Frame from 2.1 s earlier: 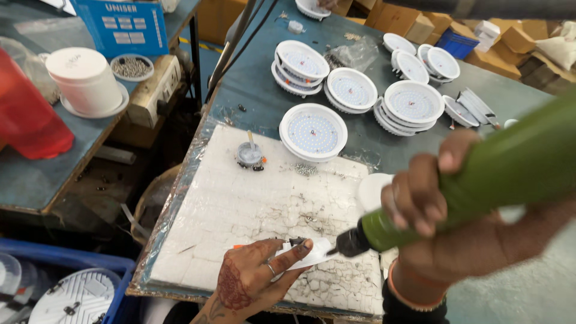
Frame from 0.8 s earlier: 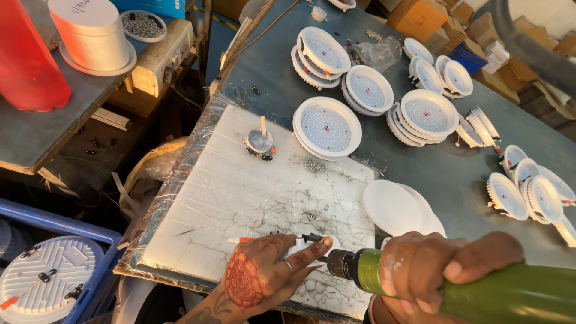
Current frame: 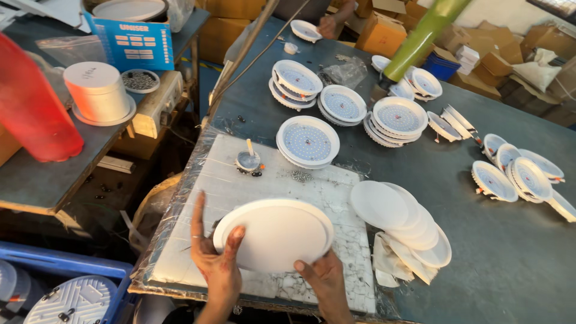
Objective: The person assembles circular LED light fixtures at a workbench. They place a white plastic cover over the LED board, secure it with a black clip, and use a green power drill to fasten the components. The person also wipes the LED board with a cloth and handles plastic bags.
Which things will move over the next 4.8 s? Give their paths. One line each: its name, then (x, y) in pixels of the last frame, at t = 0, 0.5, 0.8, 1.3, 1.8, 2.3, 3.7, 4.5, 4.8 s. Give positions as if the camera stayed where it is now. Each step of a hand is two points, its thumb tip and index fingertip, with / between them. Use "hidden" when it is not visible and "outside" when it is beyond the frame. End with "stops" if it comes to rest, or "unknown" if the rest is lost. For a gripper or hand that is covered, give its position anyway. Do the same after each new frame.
green electric screwdriver: (419, 38) (419, 38) (419, 38) (419, 38) (419, 38) hidden (420, 52) (406, 47) (402, 51)
round white LED light fixture with black clips: (274, 235) (287, 264) (285, 266) (281, 274) (279, 277) (280, 277) (288, 256) (283, 251) (284, 246)
left hand: (248, 229)/(204, 197) (290, 284)/(294, 234) (290, 286)/(294, 240) (286, 289)/(295, 247) (292, 296)/(302, 266) (292, 303)/(303, 265) (298, 275)/(296, 241) (297, 268)/(297, 234) (297, 263)/(296, 227)
right hand: (299, 257)/(316, 228) (309, 272)/(304, 235) (302, 284)/(300, 246) (311, 271)/(302, 261) (312, 263)/(304, 276) (315, 261)/(303, 274) (337, 159)/(342, 141) (323, 162)/(319, 148) (321, 185)/(316, 167)

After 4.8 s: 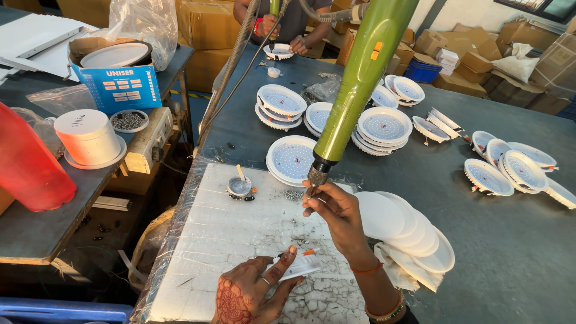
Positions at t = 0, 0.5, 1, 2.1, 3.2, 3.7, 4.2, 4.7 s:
green electric screwdriver: (364, 70) (379, 45) (364, 36) (400, 87) (428, 227) (425, 218) (423, 208) (383, 119)
round white LED light fixture with black clips: (283, 268) (282, 265) (283, 266) (282, 267) (286, 289) (286, 286) (288, 286) (291, 280)
left hand: (298, 285)/(292, 248) (297, 282)/(294, 246) (296, 281)/(294, 243) (301, 277)/(295, 242) (309, 300)/(315, 272) (311, 299)/(314, 268) (313, 294)/(311, 262) (306, 295)/(303, 260)
right hand: (312, 202)/(306, 185) (320, 175)/(319, 160) (317, 142)/(319, 131) (440, 110)/(370, 115) (516, 240)/(414, 235) (515, 224)/(415, 223) (510, 215)/(409, 217) (375, 187)/(359, 163)

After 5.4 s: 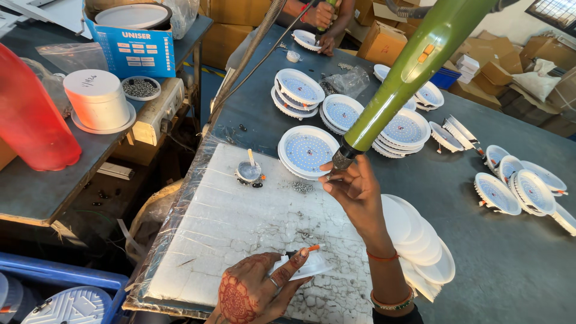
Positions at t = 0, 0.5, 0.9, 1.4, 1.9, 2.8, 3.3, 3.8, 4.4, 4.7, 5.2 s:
green electric screwdriver: (416, 68) (409, 63) (421, 61) (422, 70) (396, 49) (403, 61) (399, 69) (402, 62) (407, 39) (409, 41) (404, 52)
left hand: (305, 285)/(303, 249) (306, 283)/(305, 247) (305, 283)/(304, 247) (301, 287)/(302, 250) (300, 287)/(300, 253) (299, 288)/(300, 256) (301, 292)/(304, 262) (302, 291)/(303, 260) stops
right hand: (325, 186)/(341, 148) (320, 182)/(337, 147) (328, 182)/(342, 154) (337, 183)/(351, 158) (329, 157)/(333, 136) (328, 184)/(329, 169) (327, 192)/(328, 176) (324, 185)/(329, 171) (335, 154)/(341, 143) (344, 144)/(348, 136) (369, 120)/(376, 100)

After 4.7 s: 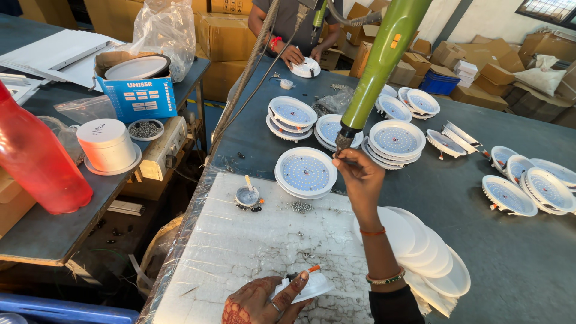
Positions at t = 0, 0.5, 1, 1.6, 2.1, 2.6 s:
green electric screwdriver: (382, 59) (379, 70) (373, 83) (439, 229) (436, 233) (418, 254)
round white LED light fixture with black clips: (293, 289) (296, 290) (289, 288) (287, 299) (287, 299) (287, 290)
left hand: (304, 308)/(304, 275) (304, 308)/(305, 276) (307, 306)/(303, 269) (305, 318)/(308, 283) (306, 319)/(309, 282) (314, 306)/(312, 266)
right hand: (335, 161)/(339, 153) (357, 135)/(361, 116) (392, 92)/(356, 92) (520, 234)/(414, 228) (516, 242)/(406, 232) (439, 267)/(392, 246)

